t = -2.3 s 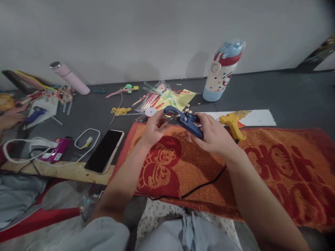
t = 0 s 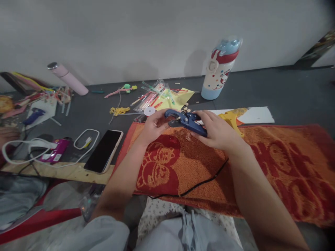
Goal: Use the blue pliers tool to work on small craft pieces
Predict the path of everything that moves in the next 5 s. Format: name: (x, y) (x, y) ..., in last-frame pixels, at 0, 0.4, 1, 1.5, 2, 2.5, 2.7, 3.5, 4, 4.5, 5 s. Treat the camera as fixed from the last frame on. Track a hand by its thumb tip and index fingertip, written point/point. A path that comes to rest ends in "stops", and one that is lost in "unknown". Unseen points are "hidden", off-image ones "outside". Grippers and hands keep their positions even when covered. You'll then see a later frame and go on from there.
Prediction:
left hand: (174, 122)/(175, 114) (173, 124)/(173, 115) (175, 122)/(174, 116) (174, 118)/(169, 122) (175, 118)/(171, 123) (175, 118)/(170, 121) (172, 115)/(168, 120) (176, 117)/(175, 118) (174, 117)/(176, 121) (175, 117)/(174, 118) (173, 116)/(171, 117)
right hand: (191, 134)/(191, 114) (191, 134)/(191, 115) (189, 133)/(190, 115) (186, 132)/(188, 114) (188, 132)/(190, 114) (187, 132)/(189, 115) (187, 133)/(189, 116) (186, 132)/(191, 115) (185, 133)/(190, 118) (186, 131)/(190, 118) (188, 129)/(192, 125)

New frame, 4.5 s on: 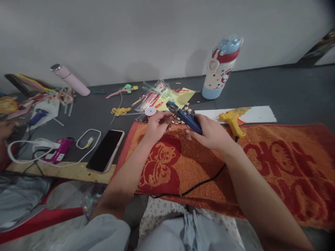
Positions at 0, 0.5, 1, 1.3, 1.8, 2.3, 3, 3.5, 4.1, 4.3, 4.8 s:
blue pliers: (185, 116) (184, 117) (186, 112) (178, 116) (175, 118) (175, 119) (185, 113) (182, 123) (182, 125) (181, 125) (182, 119)
thin wooden stick: (166, 116) (166, 116) (168, 112) (157, 118) (153, 122) (153, 122) (168, 114) (163, 121) (163, 119) stops
left hand: (176, 116)/(175, 118) (174, 115)/(172, 117) (181, 123)/(177, 125) (188, 129)/(187, 125) (191, 132)/(186, 125) (191, 132)/(187, 126) (179, 122)/(175, 125) (174, 125)/(174, 112) (174, 125)/(173, 116) (173, 126)/(173, 117) (173, 117)/(169, 122)
right hand: (187, 130)/(191, 118) (189, 129)/(193, 125) (187, 125)/(191, 124) (182, 132)/(181, 126) (184, 136)/(179, 123) (184, 137)/(180, 122) (190, 128)/(193, 117) (187, 134)/(187, 118) (187, 137)/(185, 120) (186, 137)/(185, 122) (186, 133)/(188, 116)

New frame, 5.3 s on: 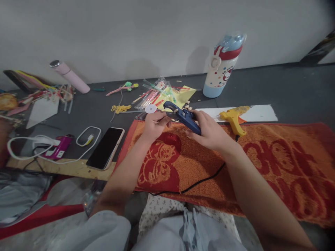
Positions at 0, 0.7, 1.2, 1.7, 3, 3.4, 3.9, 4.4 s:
left hand: (173, 115)/(169, 127) (175, 120)/(171, 127) (172, 119)/(167, 128) (173, 116)/(168, 126) (173, 116)/(169, 124) (172, 119)/(173, 109) (172, 120)/(172, 113) (172, 120)/(172, 114)

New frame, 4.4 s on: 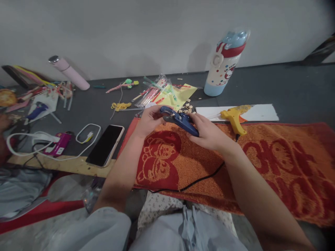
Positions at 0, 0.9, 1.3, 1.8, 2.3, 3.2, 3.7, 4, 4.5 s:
blue pliers: (180, 120) (181, 122) (182, 122) (184, 114) stops
left hand: (172, 118)/(172, 112) (172, 120)/(172, 113) (173, 122)/(172, 114) (174, 111)/(171, 115) (174, 113)/(168, 119) (173, 110)/(172, 113) stops
right hand: (189, 135)/(184, 115) (189, 137)/(182, 118) (189, 136)/(182, 119) (189, 131)/(187, 113) (191, 129)/(189, 107) (191, 129)/(190, 110) stops

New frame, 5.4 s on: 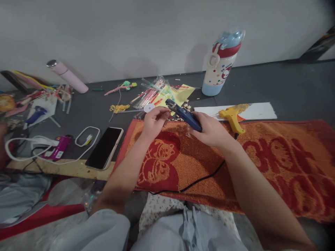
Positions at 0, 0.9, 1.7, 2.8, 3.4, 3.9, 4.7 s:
blue pliers: (184, 115) (183, 116) (184, 115) (181, 114) (175, 116) (182, 111) (182, 117)
thin wooden stick: (164, 114) (163, 112) (161, 114) (159, 114) (154, 118) (162, 110) (159, 116)
left hand: (171, 112)/(169, 113) (170, 110)/(169, 116) (167, 112)/(170, 115) (194, 129)/(187, 119) (192, 127)/(184, 120) (191, 128)/(185, 119) (169, 119)/(169, 106)
right hand: (189, 129)/(188, 115) (189, 127)/(189, 119) (186, 128)/(190, 122) (188, 129)/(189, 123) (186, 131)/(185, 124) (186, 127)/(190, 118) (186, 130)/(187, 115)

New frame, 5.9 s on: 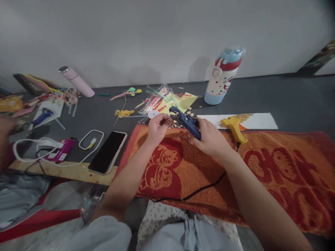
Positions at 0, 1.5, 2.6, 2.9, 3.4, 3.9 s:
right hand: (190, 135)/(193, 120) (189, 135)/(191, 121) (190, 136)/(194, 130) (190, 136)/(194, 129) stops

